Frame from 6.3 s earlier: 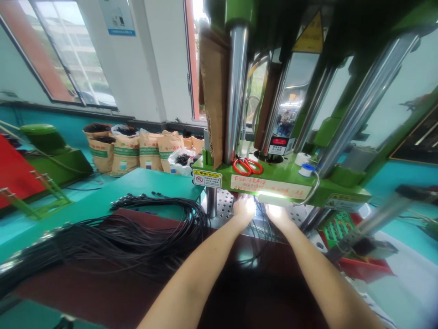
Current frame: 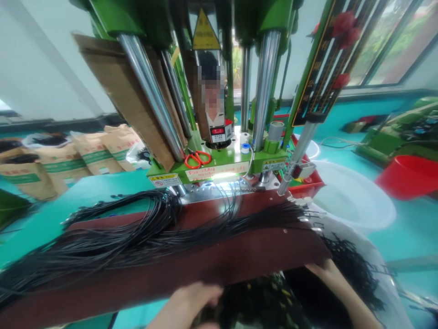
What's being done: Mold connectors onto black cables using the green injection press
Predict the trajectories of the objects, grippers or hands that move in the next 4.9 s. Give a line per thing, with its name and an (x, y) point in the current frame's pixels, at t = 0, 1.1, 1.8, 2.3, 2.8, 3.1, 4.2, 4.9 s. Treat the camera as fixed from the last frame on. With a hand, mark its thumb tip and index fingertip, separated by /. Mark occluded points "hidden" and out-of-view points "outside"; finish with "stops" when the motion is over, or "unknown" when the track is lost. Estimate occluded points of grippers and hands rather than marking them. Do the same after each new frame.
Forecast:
bunch of black cables with metal plugs: (257, 219) (257, 201) (281, 250) (303, 226) (305, 218) (277, 189) (334, 241) (331, 229)
right hand: (306, 257)/(303, 242) (338, 257)/(328, 233) (294, 223)/(284, 228) unknown

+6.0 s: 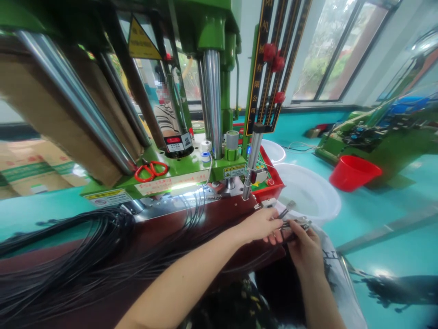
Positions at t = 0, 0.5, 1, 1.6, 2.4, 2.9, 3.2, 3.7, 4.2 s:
bunch of black cables with metal plugs: (281, 228) (279, 255) (245, 254) (211, 250) (235, 258) (231, 258) stops
slotted metal fixture bar: hidden hidden (204, 199) (212, 204) (234, 224) (239, 221) (233, 223) (230, 223) (234, 222)
left hand: (285, 223)/(281, 227) (292, 253)/(290, 265) (247, 235)/(252, 247) (215, 230)/(219, 239) (243, 246)/(240, 253) (237, 237)/(233, 243) (241, 242)/(235, 249) (240, 244)/(233, 251) (234, 235)/(230, 242)
right hand: (290, 222)/(291, 223) (284, 215)/(271, 209) (231, 217)/(219, 219) (227, 212)/(225, 212) (244, 235)/(241, 227) (249, 232)/(247, 221) (246, 235)/(244, 224) (243, 240)/(242, 226) (246, 234)/(245, 223)

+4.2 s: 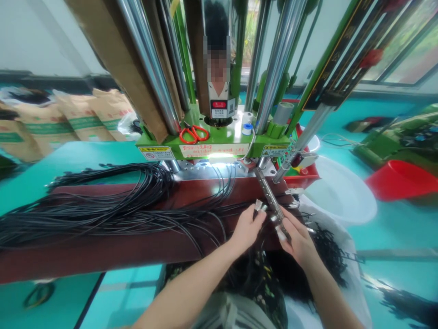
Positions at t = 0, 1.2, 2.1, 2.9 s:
slotted metal fixture bar: (271, 202) (266, 205) (261, 208) (257, 211)
left hand: (268, 214)/(261, 219) (263, 208)/(256, 215) (249, 203)/(246, 211) (244, 201)/(245, 212)
right hand: (282, 216)/(277, 205) (279, 220)/(271, 209) (277, 222)/(269, 211) (274, 224)/(267, 212)

